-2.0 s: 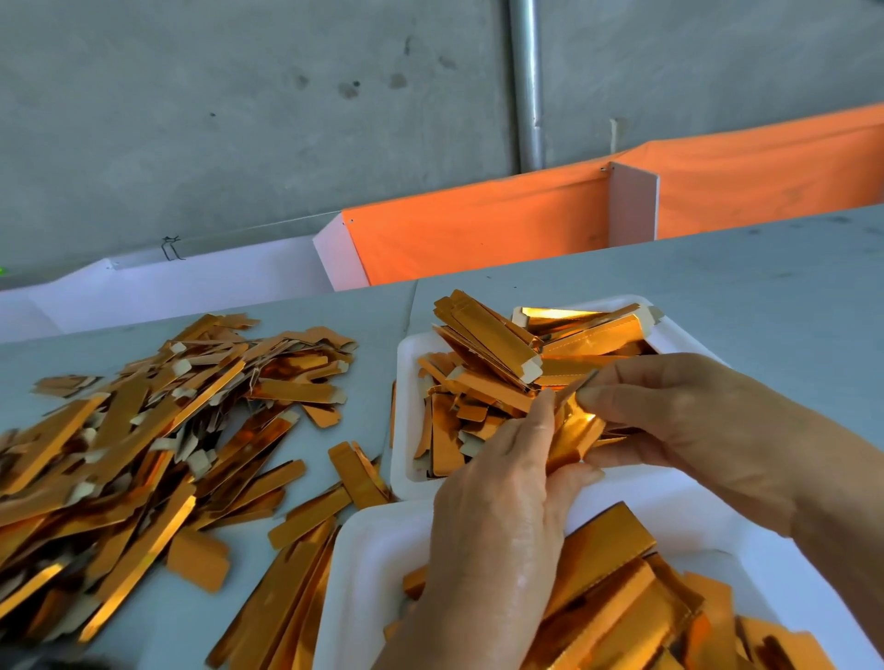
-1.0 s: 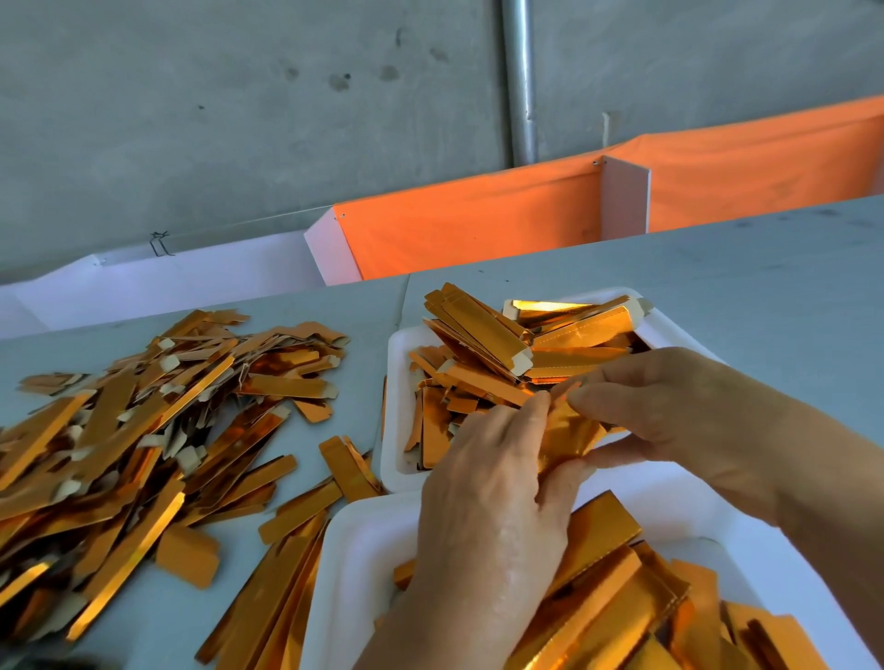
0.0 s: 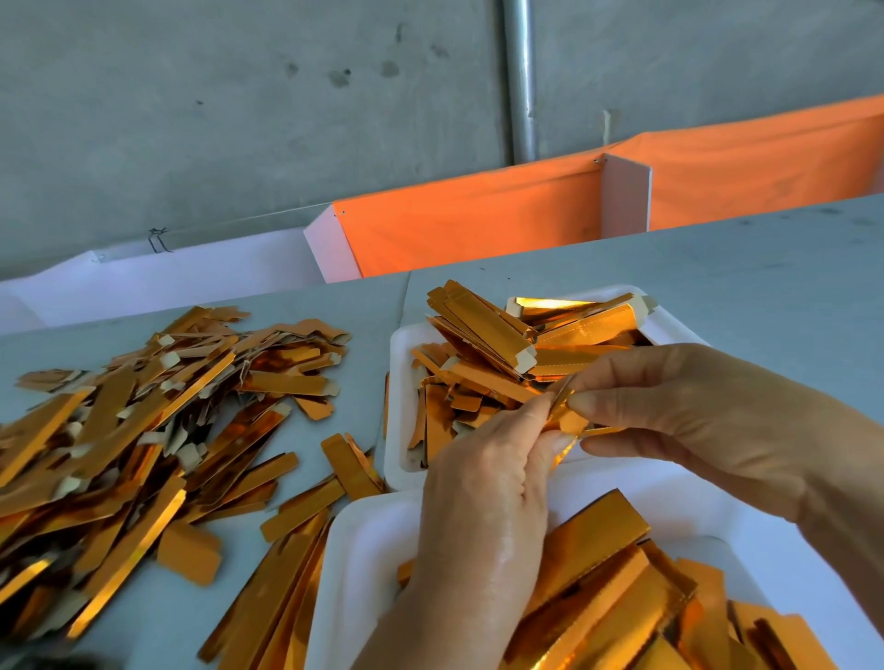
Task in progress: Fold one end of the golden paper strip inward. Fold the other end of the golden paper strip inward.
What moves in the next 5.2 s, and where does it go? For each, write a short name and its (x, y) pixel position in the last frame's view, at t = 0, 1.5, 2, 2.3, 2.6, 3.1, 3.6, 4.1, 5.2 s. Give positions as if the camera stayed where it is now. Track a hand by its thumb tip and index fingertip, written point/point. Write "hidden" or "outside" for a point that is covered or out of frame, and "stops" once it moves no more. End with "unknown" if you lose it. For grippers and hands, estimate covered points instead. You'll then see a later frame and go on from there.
golden paper strip: (561, 428) (577, 447) (576, 430) (571, 431) (566, 432) (545, 447) (557, 431) (546, 422) (538, 426)
left hand: (574, 424)/(571, 371) (571, 436)/(581, 440) (558, 438)/(579, 455) (556, 433)/(581, 437) (549, 424)/(571, 443) (536, 420)/(555, 447) (575, 423)/(558, 379) (567, 450)/(560, 383) (579, 451)/(588, 374)
right hand: (566, 407)/(551, 419) (604, 372)/(602, 377) (598, 366)/(602, 373) (598, 363)/(601, 372) (589, 373)/(586, 377) (551, 400)/(549, 390) (561, 388)/(567, 387) (575, 371)/(568, 382) (625, 400)/(606, 390)

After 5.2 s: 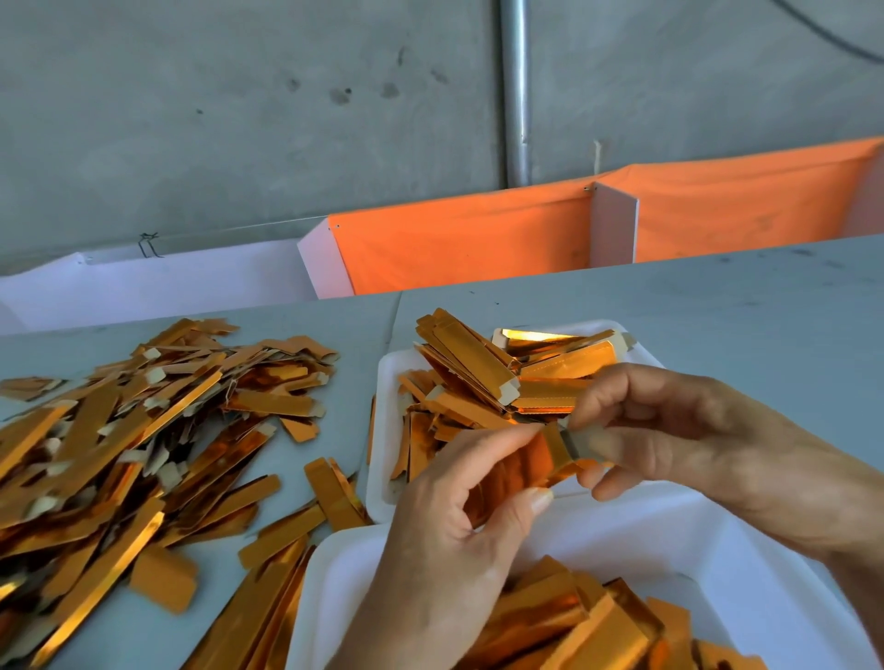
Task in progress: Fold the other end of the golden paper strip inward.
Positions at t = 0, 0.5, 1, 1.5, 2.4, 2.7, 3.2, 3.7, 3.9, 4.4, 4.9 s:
golden paper strip: (514, 472) (517, 475) (512, 476) (524, 479) (523, 482) (523, 479) (523, 475) (530, 478) (531, 480) (532, 476) (535, 472)
left hand: (552, 497)/(562, 423) (552, 497)/(562, 431) (560, 498)/(566, 424) (555, 500)/(569, 432) (543, 498)/(569, 437) (537, 497)/(568, 438) (546, 495)/(563, 446) (556, 499)/(570, 449) (559, 498)/(572, 447) (562, 496)/(575, 436) (556, 491)/(560, 403)
right hand: (594, 453)/(578, 441) (580, 467)/(571, 447) (590, 464)/(581, 456) (573, 468)/(582, 463) (555, 476)/(561, 453) (564, 469)/(563, 450) (566, 460)/(555, 439) (575, 461)/(577, 449) (595, 451)/(576, 442) (596, 448)/(569, 438) (596, 432)/(541, 460)

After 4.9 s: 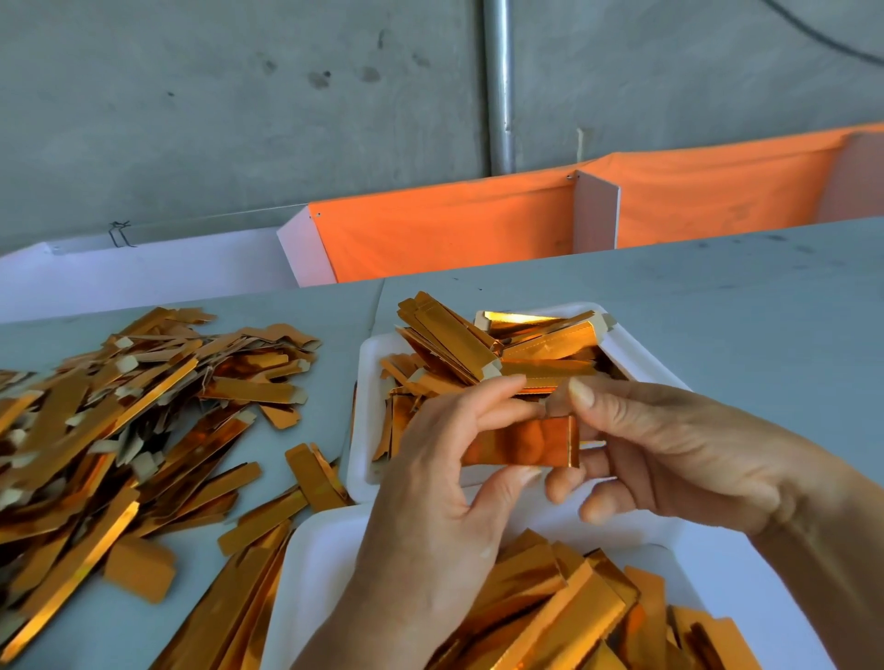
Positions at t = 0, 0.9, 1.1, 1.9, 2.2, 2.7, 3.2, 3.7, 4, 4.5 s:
golden paper strip: (514, 443) (512, 429) (530, 453) (506, 446) (500, 449) (503, 453) (506, 454) (503, 450) (503, 452) (510, 456)
left hand: (535, 463)/(538, 374) (510, 436)/(529, 379) (514, 444)/(564, 401) (560, 480)/(574, 396) (548, 477)/(559, 387) (550, 479)/(566, 392) (546, 480)/(555, 389) (546, 483)/(548, 383) (548, 488)/(551, 391) (548, 486)/(555, 387)
right hand: (572, 399)/(520, 433) (566, 366)/(530, 351) (546, 378)/(525, 388) (555, 396)/(555, 401) (567, 434)/(552, 404) (573, 435)/(554, 419) (542, 421)/(556, 414) (556, 434)/(554, 421) (559, 436)/(563, 433) (580, 410)/(542, 407)

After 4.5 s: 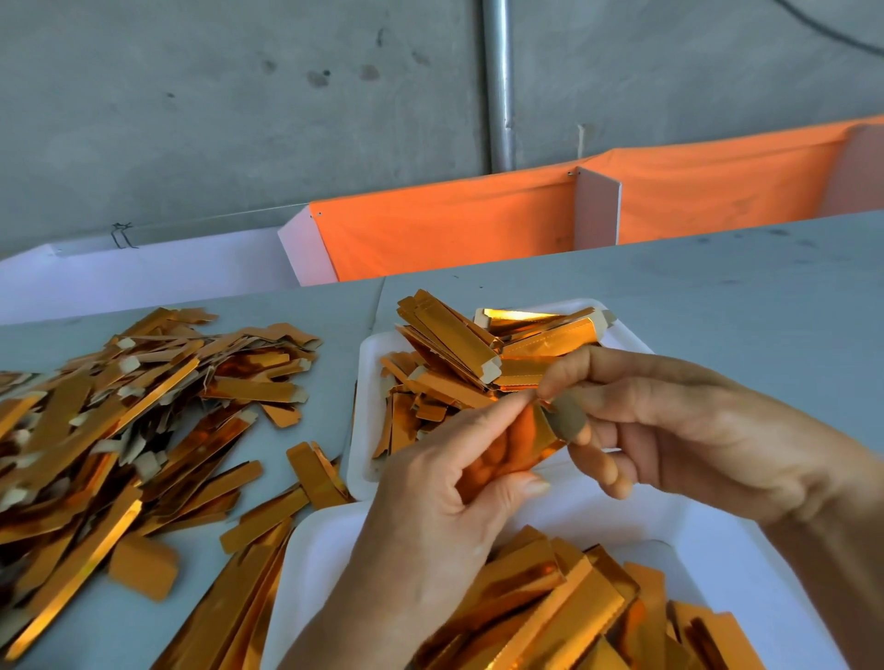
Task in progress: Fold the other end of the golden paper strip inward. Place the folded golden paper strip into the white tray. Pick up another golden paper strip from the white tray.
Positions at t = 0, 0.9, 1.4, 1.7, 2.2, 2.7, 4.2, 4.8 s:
golden paper strip: (508, 452) (516, 453) (518, 459) (519, 462) (517, 465) (554, 524) (523, 610) (523, 610)
golden paper strip: (457, 391) (457, 391) (457, 391) (457, 391) (457, 391) (457, 391) (499, 430) (502, 427)
left hand: (546, 481)/(553, 383) (570, 492)/(545, 436) (554, 486)/(561, 443) (571, 495)/(564, 445) (568, 488)/(559, 439) (627, 563)/(605, 458) (537, 468)/(511, 394) (518, 449)/(512, 398)
right hand: (577, 405)/(540, 403) (584, 436)/(561, 422) (552, 448)/(550, 425) (564, 422)/(565, 421) (575, 440)/(559, 428) (598, 353)/(598, 379) (539, 418)/(553, 399) (538, 411)/(539, 391)

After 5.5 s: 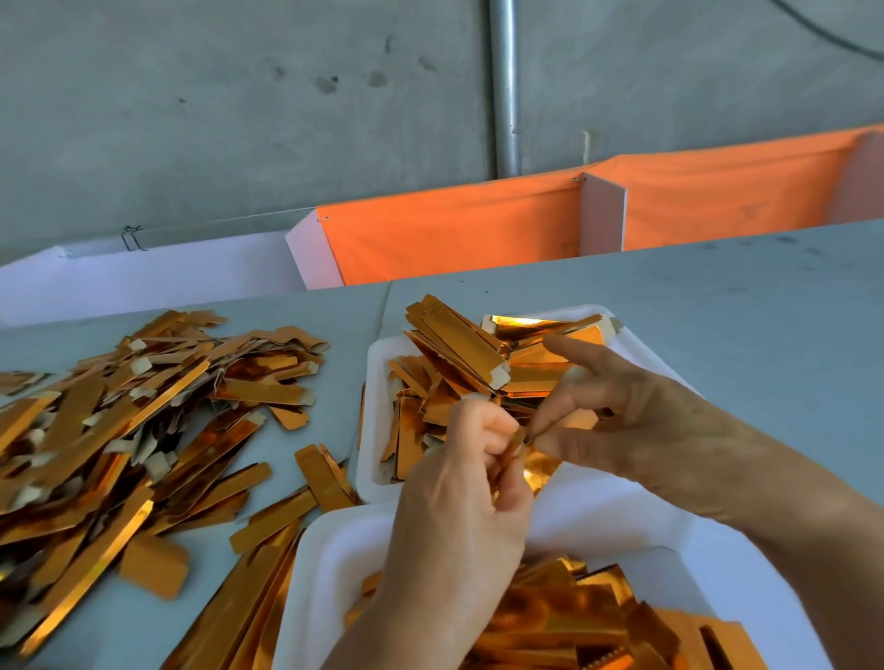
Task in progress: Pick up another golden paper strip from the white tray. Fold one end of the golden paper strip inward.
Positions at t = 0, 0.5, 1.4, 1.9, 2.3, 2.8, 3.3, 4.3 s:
golden paper strip: (541, 449) (538, 462) (530, 493) (539, 491) (544, 402) (523, 415) (548, 428) (545, 424)
left hand: (525, 461)/(530, 433) (513, 447)/(518, 430) (529, 461)/(533, 443) (532, 462)/(541, 433) (539, 462)/(539, 429) (521, 438)/(522, 426) (542, 431)/(545, 360) (583, 456)/(540, 415)
right hand: (524, 452)/(516, 437) (530, 445)/(527, 438) (539, 455)/(528, 447) (565, 450)/(550, 445) (577, 427)/(536, 404) (547, 425)/(537, 419) (574, 395)/(568, 379) (573, 376)/(547, 399)

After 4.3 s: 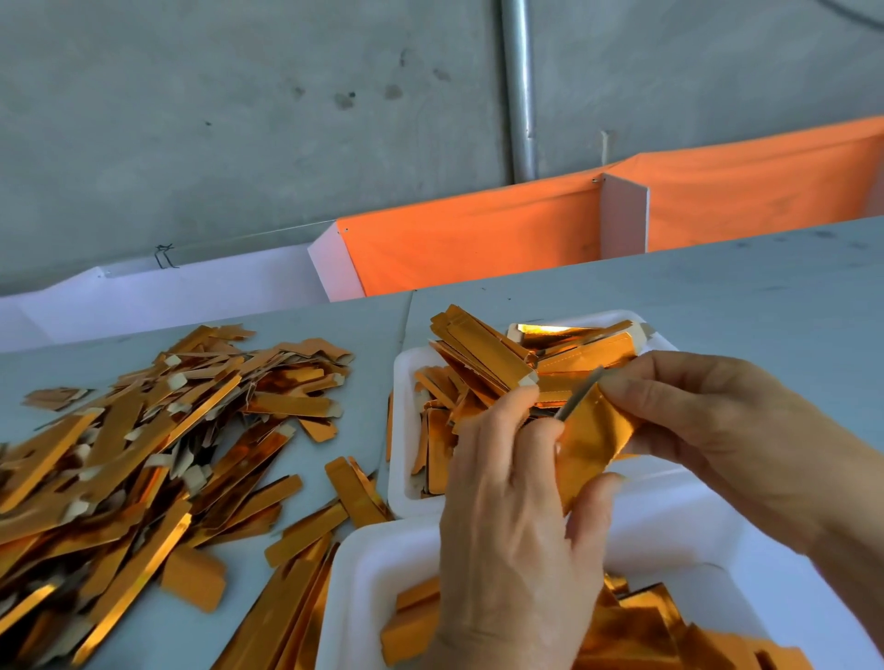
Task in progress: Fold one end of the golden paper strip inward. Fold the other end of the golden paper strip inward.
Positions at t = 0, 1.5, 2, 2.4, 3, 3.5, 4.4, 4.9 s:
golden paper strip: (586, 442) (568, 425) (567, 426) (567, 430) (581, 436) (579, 426) (542, 404) (550, 415)
left hand: (624, 473)/(577, 429) (555, 459)/(536, 427) (538, 435)/(537, 453) (551, 438)/(557, 448) (550, 434)/(556, 396) (591, 475)/(563, 414) (550, 448)/(547, 422) (536, 437)/(537, 436)
right hand: (610, 389)/(583, 412) (608, 402)/(601, 405) (613, 422)/(591, 411) (594, 436)/(581, 433) (610, 401)/(601, 332) (610, 412)/(598, 362) (532, 432)/(545, 427) (535, 446)/(541, 434)

